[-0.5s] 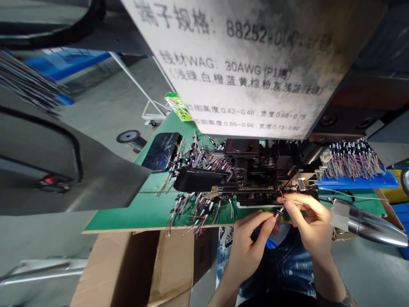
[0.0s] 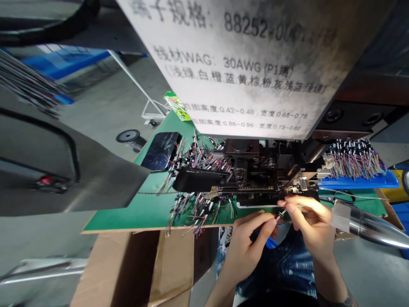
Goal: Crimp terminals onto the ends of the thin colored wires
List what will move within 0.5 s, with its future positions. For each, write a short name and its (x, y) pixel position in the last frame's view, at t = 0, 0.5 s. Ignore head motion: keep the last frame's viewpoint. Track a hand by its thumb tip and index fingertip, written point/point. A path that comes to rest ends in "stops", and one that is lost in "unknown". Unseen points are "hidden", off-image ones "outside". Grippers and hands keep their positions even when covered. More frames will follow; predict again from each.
left hand: (274, 217)/(278, 239) (274, 215)/(279, 229)

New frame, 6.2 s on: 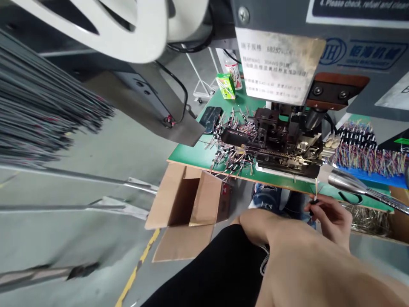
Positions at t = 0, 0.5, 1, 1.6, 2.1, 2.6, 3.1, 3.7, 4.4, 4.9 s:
small black-sleeved harness of colored wires: (314, 200) (292, 197) (297, 197) (290, 197) (288, 195) (283, 193) (284, 194) (290, 190) (288, 188) (287, 186)
right hand: (308, 207)/(311, 199) (290, 200)/(293, 192) (295, 200)/(295, 198) (289, 199)/(281, 194) (286, 195)/(281, 197) (282, 197)/(283, 193) (283, 198)/(280, 196) (288, 194)/(287, 187) (288, 189)/(287, 183) (289, 178)/(288, 176)

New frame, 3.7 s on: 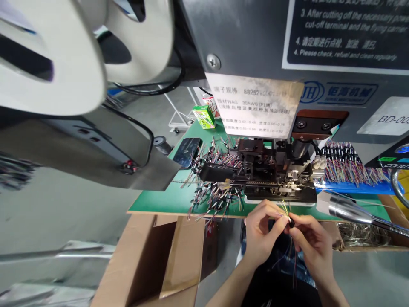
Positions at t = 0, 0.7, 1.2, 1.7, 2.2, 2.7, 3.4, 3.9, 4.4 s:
small black-sleeved harness of colored wires: (291, 223) (288, 221) (286, 219) (285, 212) (285, 211) (285, 209) (285, 216) (285, 211) (284, 210)
left hand: (288, 217)/(285, 226) (292, 237)/(289, 227) (288, 228)/(288, 232) (291, 217)/(287, 222) (287, 215)/(287, 221) (287, 214)/(288, 221) (286, 223)/(287, 230) (286, 214)/(283, 223) (287, 215)/(286, 222)
right hand: (289, 228)/(286, 219) (288, 222)/(285, 215) (287, 208)/(285, 205) (286, 200)/(284, 198) (284, 197)/(281, 198) (284, 195)/(281, 197) (285, 203)/(285, 203) (284, 196)/(282, 197) (284, 195)/(281, 196)

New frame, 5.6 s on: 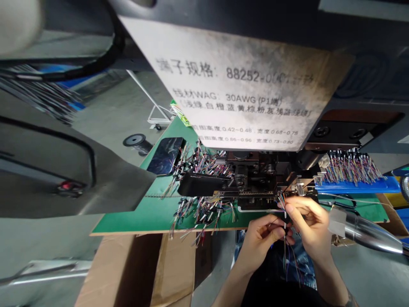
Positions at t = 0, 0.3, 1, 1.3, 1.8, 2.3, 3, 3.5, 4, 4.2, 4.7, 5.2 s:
small black-sleeved harness of colored wires: (285, 222) (285, 232) (285, 221) (284, 222) (284, 224) (284, 221) (285, 224) (284, 221) (284, 232) (285, 223) stops
left hand: (290, 228)/(284, 235) (284, 245)/(283, 246) (289, 230)/(284, 235) (288, 231)/(283, 236) (288, 234)/(282, 238) (289, 231)/(284, 235) (287, 236)/(284, 240) (288, 231)/(283, 236) (285, 245)/(279, 248) (289, 232)/(283, 238) (289, 228)/(285, 236) (288, 227)/(284, 234)
right hand: (285, 206)/(281, 204) (286, 215)/(285, 222) (285, 204)/(282, 205) (285, 206)/(281, 203) (286, 209)/(283, 206) (284, 205)/(281, 203) (287, 212)/(285, 207) (285, 205)/(281, 204) (288, 214)/(286, 216) (287, 210)/(282, 209) (288, 205)/(284, 205) (285, 204)/(281, 202)

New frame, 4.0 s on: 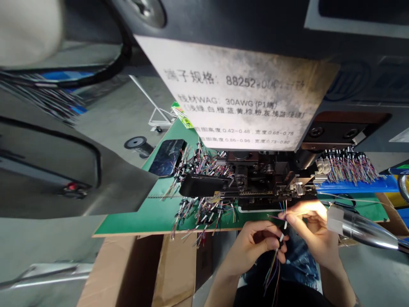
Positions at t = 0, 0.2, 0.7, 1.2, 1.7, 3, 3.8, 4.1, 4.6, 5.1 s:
small black-sleeved harness of colored wires: (284, 231) (285, 222) (286, 222) (284, 220) (282, 229) (284, 222) (282, 226) (283, 222) (283, 220) (283, 233)
left hand: (285, 244)/(279, 247) (289, 231)/(283, 238) (289, 227)/(285, 235) (288, 227)/(284, 233) (283, 240)/(281, 245) (285, 227)/(284, 235) (282, 234)/(284, 238) (281, 227)/(284, 233) (282, 225)/(285, 227) (282, 241)/(283, 245)
right hand: (288, 213)/(286, 215) (286, 209)/(282, 208) (287, 204)/(284, 205) (285, 203)/(281, 202) (287, 214)/(284, 217) (286, 207)/(283, 205) (286, 211)/(283, 213) (285, 208)/(282, 207) (286, 204)/(282, 202) (290, 234)/(290, 214)

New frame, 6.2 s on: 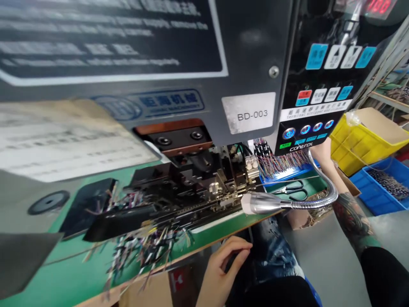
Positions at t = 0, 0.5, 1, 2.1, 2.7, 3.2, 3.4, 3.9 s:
left hand: (247, 248)/(250, 252) (171, 255)/(183, 249) (172, 248)/(174, 241) (213, 269)/(209, 237) (242, 240)/(244, 244) (239, 239)/(240, 243) (239, 238)/(233, 247) (231, 235)/(228, 244)

